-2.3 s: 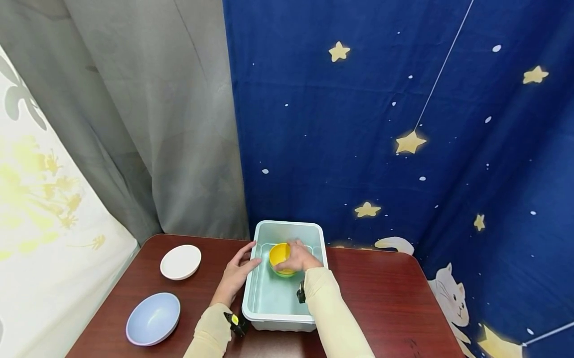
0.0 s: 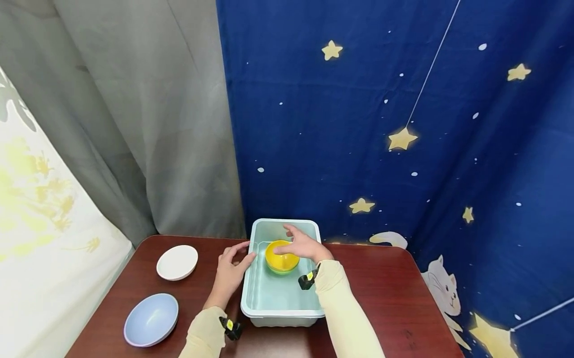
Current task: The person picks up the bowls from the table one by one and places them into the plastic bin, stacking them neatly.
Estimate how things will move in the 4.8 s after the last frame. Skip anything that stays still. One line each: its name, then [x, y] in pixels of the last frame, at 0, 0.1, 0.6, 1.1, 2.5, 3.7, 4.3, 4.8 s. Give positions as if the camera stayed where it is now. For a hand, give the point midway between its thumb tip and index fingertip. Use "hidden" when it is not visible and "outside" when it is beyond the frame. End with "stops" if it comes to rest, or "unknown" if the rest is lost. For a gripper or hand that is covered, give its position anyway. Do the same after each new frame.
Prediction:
left hand: [246, 248] [245, 248] [225, 249] [199, 256] [150, 276] [154, 299] [157, 305] [158, 304]
right hand: [273, 237] [275, 236] [291, 235] [308, 245] [313, 259] stops

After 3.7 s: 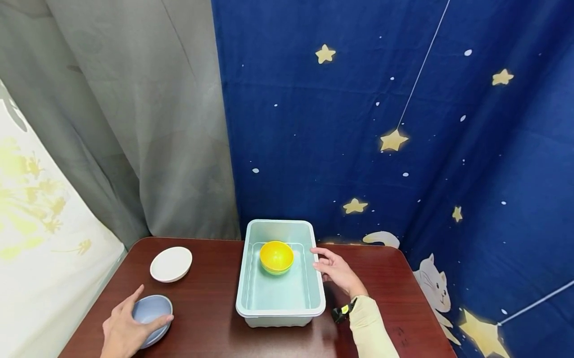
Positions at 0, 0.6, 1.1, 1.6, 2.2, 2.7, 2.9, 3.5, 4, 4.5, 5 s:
light blue bowl: [146, 320] [149, 319] [151, 319] [148, 318] [155, 308] [170, 294] [178, 292] [202, 279] [216, 266] [232, 258] [244, 254]
left hand: [148, 301] [151, 306] [152, 306] [148, 306] [153, 292] [169, 283] [179, 281] [205, 269] [216, 257] [231, 252] [244, 249]

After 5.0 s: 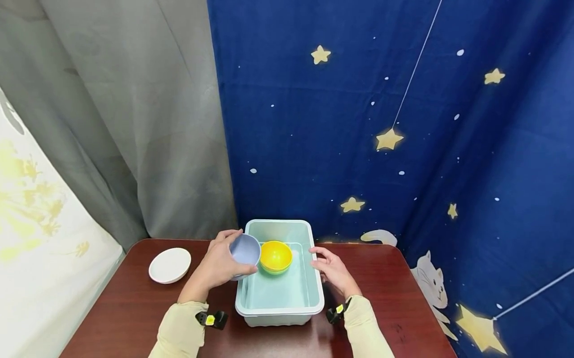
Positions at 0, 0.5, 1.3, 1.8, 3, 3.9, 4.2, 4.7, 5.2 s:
light blue bowl: [243, 254] [249, 241] [265, 233] [274, 233] [280, 238] [281, 244] [280, 246] stops
left hand: [243, 249] [249, 236] [265, 229] [273, 228] [279, 232] [280, 238] [280, 239] stops

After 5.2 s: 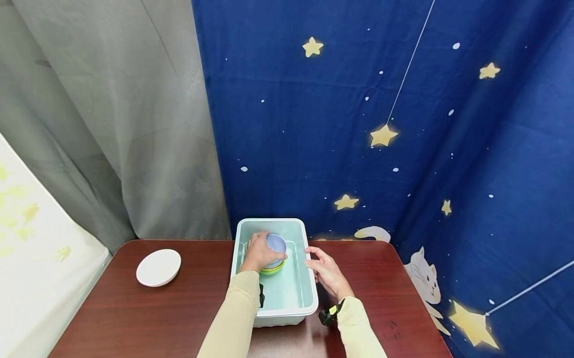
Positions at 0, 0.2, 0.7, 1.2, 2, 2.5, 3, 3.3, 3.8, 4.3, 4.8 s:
left hand: [272, 243] [272, 243] [272, 242] [273, 237] [271, 222] [263, 215] [250, 213] [239, 215] [209, 224] [187, 233] [164, 244]

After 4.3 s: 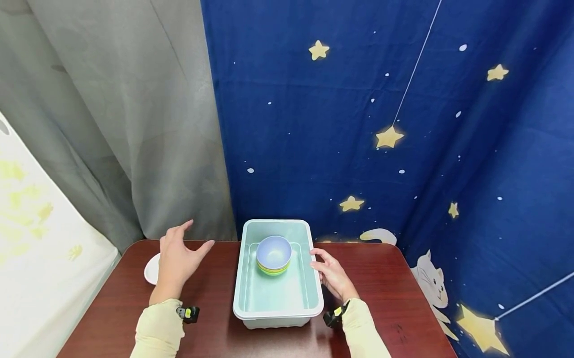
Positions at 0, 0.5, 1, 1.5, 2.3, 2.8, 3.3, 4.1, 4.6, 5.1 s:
left hand: [195, 231] [172, 242] [155, 252] [155, 256] [168, 260] [165, 256] [165, 255] [167, 258] stops

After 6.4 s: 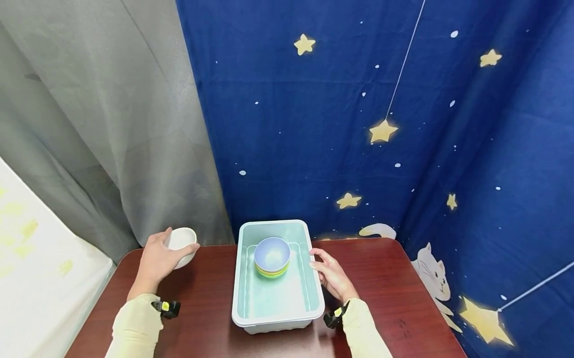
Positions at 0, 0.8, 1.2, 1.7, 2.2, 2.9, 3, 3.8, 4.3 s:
white bowl: [179, 246] [193, 229] [207, 222] [226, 220] [246, 218] [261, 221] [264, 223] [271, 229] [273, 233]
left hand: [176, 237] [191, 221] [204, 215] [224, 212] [245, 211] [259, 215] [261, 217] [269, 223] [271, 227]

